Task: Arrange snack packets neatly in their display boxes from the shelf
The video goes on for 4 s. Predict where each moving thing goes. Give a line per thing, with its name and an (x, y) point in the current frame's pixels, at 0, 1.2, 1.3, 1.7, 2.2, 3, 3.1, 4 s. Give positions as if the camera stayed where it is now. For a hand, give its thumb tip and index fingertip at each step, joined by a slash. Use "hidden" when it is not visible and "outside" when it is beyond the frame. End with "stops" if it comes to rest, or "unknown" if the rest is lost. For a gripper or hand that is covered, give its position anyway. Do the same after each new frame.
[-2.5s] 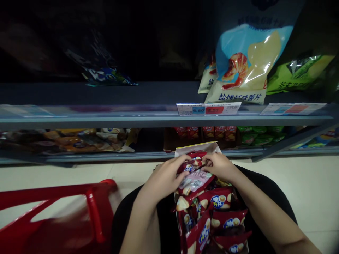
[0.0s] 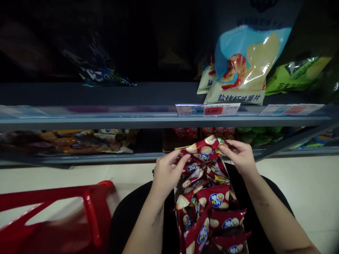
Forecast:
dark red snack packet: (203, 147) (179, 157) (179, 157) (192, 167) (198, 164) (190, 171) stops
dark red snack packet: hidden hidden hidden (196, 189) (203, 198) (191, 187) stops
left hand: (189, 157)/(189, 157) (156, 155)/(157, 151) (157, 155)/(158, 150) (184, 168)/(186, 167) (189, 174)/(194, 176) (182, 165)/(179, 172) (176, 163)/(173, 168) (174, 164)/(172, 174)
right hand: (219, 148)/(219, 144) (208, 175)/(197, 173) (207, 172)/(199, 174) (219, 186)/(209, 192) (226, 200)/(221, 203) (208, 146)/(205, 154) unknown

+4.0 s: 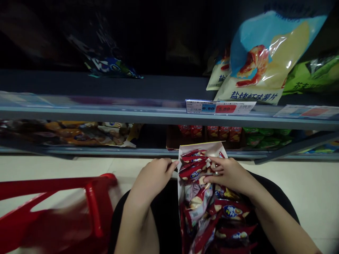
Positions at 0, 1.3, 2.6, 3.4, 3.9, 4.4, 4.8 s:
dark red snack packet: (196, 189) (195, 167) hidden hidden (198, 187) (195, 183) (195, 183)
dark red snack packet: hidden (199, 197) (211, 203) (201, 170) (150, 152) (155, 149) (159, 147)
left hand: (178, 162)/(176, 173) (179, 169)/(183, 166) (188, 186)/(199, 186) (204, 178)/(196, 148) (161, 150)/(149, 161) unknown
right hand: (204, 181)/(202, 161) (214, 195)/(215, 193) (232, 210)/(226, 205) (228, 171)/(219, 162) (207, 193)/(205, 185) (206, 160)/(208, 160) (207, 169)/(207, 169)

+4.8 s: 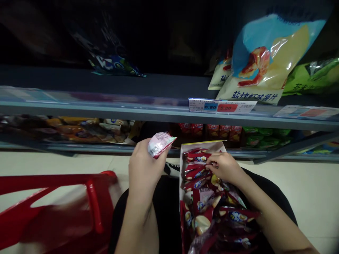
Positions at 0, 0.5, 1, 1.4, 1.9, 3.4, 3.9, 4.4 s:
dark red snack packet: (198, 183) (198, 183) (198, 183) (192, 179) (193, 170) (201, 183) stops
dark red snack packet: (160, 145) (175, 152) (175, 152) (175, 152) (175, 153) (157, 139) (158, 142) (183, 186)
left hand: (167, 145)/(157, 141) (179, 153)/(170, 157) (180, 152)/(171, 156) (180, 152)/(170, 156) (179, 153)/(170, 157) (162, 140)/(154, 139) (163, 143)/(156, 140) (176, 181)/(176, 175)
right hand: (207, 167)/(207, 168) (216, 154)/(210, 153) (212, 158)/(210, 157) (192, 186)/(189, 170) (195, 171)/(193, 161) (216, 165)/(218, 161) (219, 161)/(219, 163) (217, 161)/(220, 161)

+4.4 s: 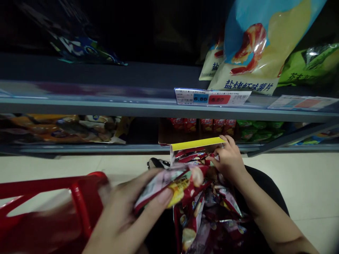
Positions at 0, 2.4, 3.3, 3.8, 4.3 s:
dark red snack packet: (172, 186) (150, 148) (167, 144) (169, 144) hidden
dark red snack packet: hidden (238, 156) (215, 159) stops
left hand: (164, 182)/(165, 175) (126, 144)/(146, 128) (147, 135)/(158, 134) (152, 134)/(163, 133) unknown
right hand: (211, 157)/(214, 156) (240, 159)/(246, 155) (214, 167)/(215, 166) (219, 161)/(215, 158) (221, 159)/(218, 146)

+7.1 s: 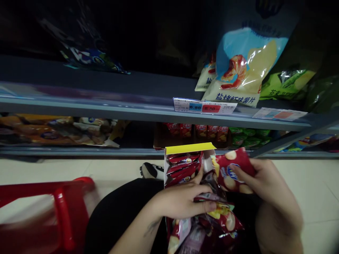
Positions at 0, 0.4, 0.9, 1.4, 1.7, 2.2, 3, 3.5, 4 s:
dark red snack packet: (219, 211) (219, 217) (170, 163) (177, 158) (178, 158) (177, 158) (175, 146) (175, 144) (177, 141)
dark red snack packet: (232, 171) (204, 160) (203, 160) (201, 166) (206, 164) (202, 166) (204, 163) (206, 163) (206, 167)
left hand: (215, 211)/(214, 201) (215, 217)/(212, 204) (150, 152)/(164, 136) (163, 149)/(174, 144) (163, 148)/(171, 142) (163, 145)/(173, 147) (158, 140)/(171, 143) (160, 139)/(174, 140) (159, 136)/(172, 136)
right hand: (230, 168)/(236, 178) (205, 155)/(209, 146) (209, 166)/(207, 155) (206, 163)/(203, 155) (219, 167)/(216, 162) (205, 163)/(205, 164) (207, 165)/(211, 157) (215, 161)/(214, 155) (213, 158)/(216, 152)

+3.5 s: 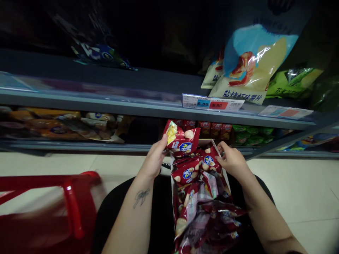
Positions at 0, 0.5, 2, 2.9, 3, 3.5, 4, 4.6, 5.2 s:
white and yellow cardboard display box: (202, 198) (202, 197) (201, 180) (203, 198) stops
dark red snack packet: (182, 140) (183, 138) (233, 135) (163, 134) (138, 126) (141, 125) (137, 126) (146, 135) (215, 153)
left hand: (168, 135)/(179, 136) (167, 132)/(177, 133) (186, 164)/(190, 164) (159, 139)/(156, 131) (131, 132)/(132, 126) (135, 131)/(136, 127) (132, 130)/(129, 125) (137, 137)/(138, 133) (202, 173)/(200, 160)
right hand: (218, 158)/(218, 152) (217, 155)/(220, 149) (236, 147)/(230, 141) (210, 159)/(210, 148) (208, 157)/(204, 156) (201, 160)/(195, 162) (198, 156)/(193, 153) (195, 147)/(194, 147) (213, 168)/(212, 151)

